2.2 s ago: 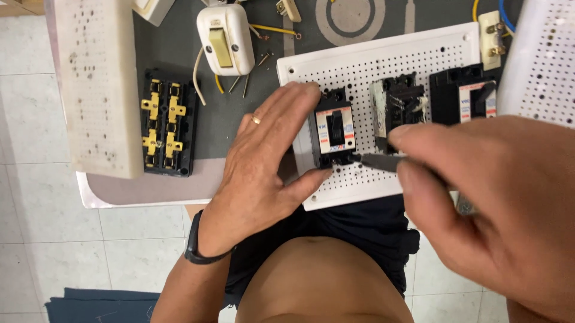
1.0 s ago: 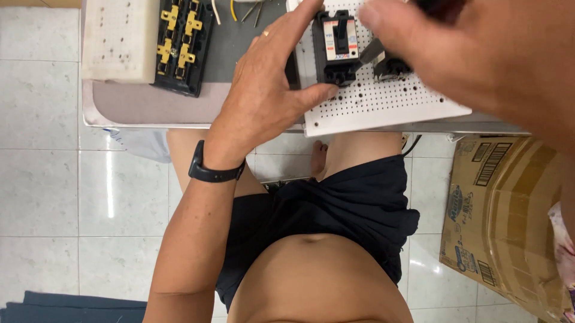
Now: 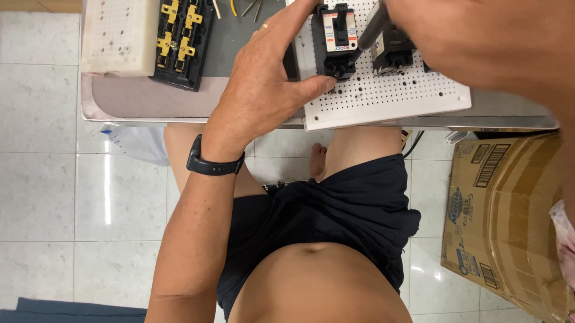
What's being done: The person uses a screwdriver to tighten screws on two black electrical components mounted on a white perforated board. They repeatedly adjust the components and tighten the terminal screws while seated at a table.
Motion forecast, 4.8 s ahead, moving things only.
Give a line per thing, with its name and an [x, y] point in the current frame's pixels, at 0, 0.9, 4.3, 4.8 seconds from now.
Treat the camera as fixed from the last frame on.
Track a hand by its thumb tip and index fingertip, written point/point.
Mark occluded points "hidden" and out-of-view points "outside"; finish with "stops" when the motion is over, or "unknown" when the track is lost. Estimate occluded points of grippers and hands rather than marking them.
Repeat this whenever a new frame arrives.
screwdriver with dark handle and blue cap: [376, 24] [370, 34] [377, 16] outside
right hand: [436, 12]/outside [454, 6]/outside outside outside

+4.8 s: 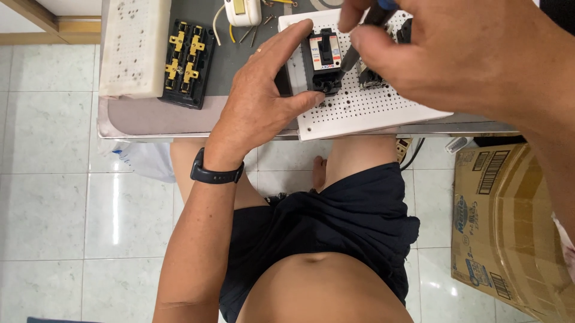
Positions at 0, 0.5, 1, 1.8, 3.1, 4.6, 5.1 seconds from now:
screwdriver with dark handle and blue cap: [369, 27] [380, 29] [368, 35] [380, 31] [382, 34] [381, 65] [376, 64]
right hand: [366, 26]/[359, 26] [375, 25]/outside [375, 37]/[325, 6] [346, 54]/[370, 19] [360, 31]/[386, 34] [370, 58]/[344, 14] [373, 56]/[343, 10]

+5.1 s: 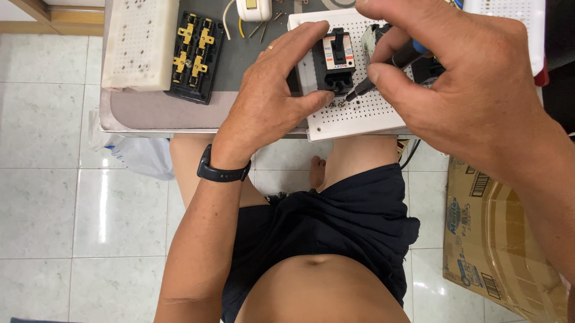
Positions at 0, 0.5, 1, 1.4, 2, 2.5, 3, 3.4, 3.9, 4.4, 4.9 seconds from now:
screwdriver with dark handle and blue cap: [394, 63] [395, 59] [396, 59] [393, 65] [393, 68] [396, 70] [390, 60] [397, 62] [393, 72] [378, 85] [384, 72]
right hand: [390, 55]/[364, 7] [389, 48]/[366, 1] [391, 53]/[364, 3] [380, 62]/[354, 20] [374, 71]/[354, 32] [378, 65]/[364, 37] [350, 55]/[367, 38] [360, 70]/[414, 58] [372, 59]/[384, 62] [375, 94]/[345, 71] [371, 91]/[373, 49]

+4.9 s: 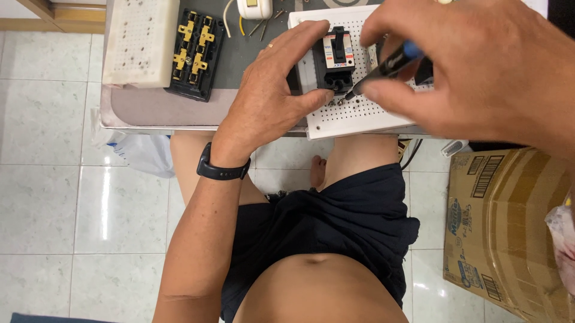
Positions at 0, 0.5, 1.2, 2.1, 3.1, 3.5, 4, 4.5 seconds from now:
screwdriver with dark handle and blue cap: [385, 69] [395, 75] [392, 75] [398, 74] [374, 86] [374, 88] [364, 91] [366, 91]
right hand: [371, 89]/[373, 46] [387, 83]/[427, 55] [391, 82]/[420, 53] [393, 72]/[435, 50] [379, 78]/[430, 66] [373, 94]/[434, 80] [370, 93]/[439, 88] [379, 97]/[412, 81]

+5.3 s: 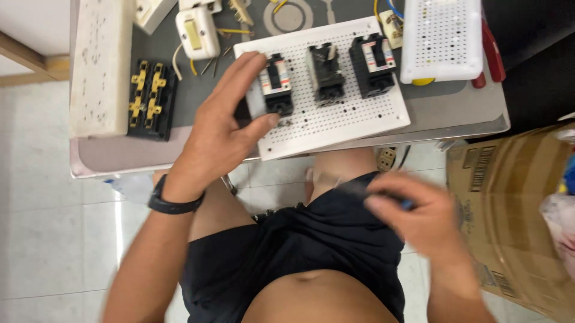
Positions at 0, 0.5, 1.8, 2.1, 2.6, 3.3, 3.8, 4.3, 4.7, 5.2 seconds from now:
screwdriver with dark handle and blue cap: [368, 191] [442, 169] hidden [336, 36] [353, 25] [344, 42] [345, 44] [344, 48] [344, 49] [339, 49]
left hand: [274, 117]/[263, 59] [286, 114]/[267, 53] [277, 111]/[262, 54] [274, 110]/[260, 56] [275, 113]/[259, 57] [272, 116]/[259, 57] stops
right hand: [369, 201]/[370, 190] [451, 142]/[451, 151] [338, 28]/[309, 22] [293, 29]/outside [318, 32]/[351, 22] [307, 54]/[318, 13] [338, 47]/[312, 12] [347, 53]/[307, 1] [329, 51]/[311, 24] [338, 48]/[297, 20]

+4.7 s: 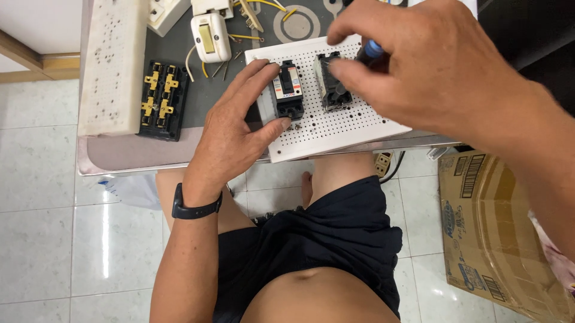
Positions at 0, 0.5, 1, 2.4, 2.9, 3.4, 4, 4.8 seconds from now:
right hand: [348, 61]/[332, 36] [358, 58]/[321, 31] [344, 63]/[317, 37] [359, 71]/[370, 23] [355, 63]/[321, 28] [342, 69]/[365, 64] [347, 68]/[298, 32] [342, 67]/[377, 67]

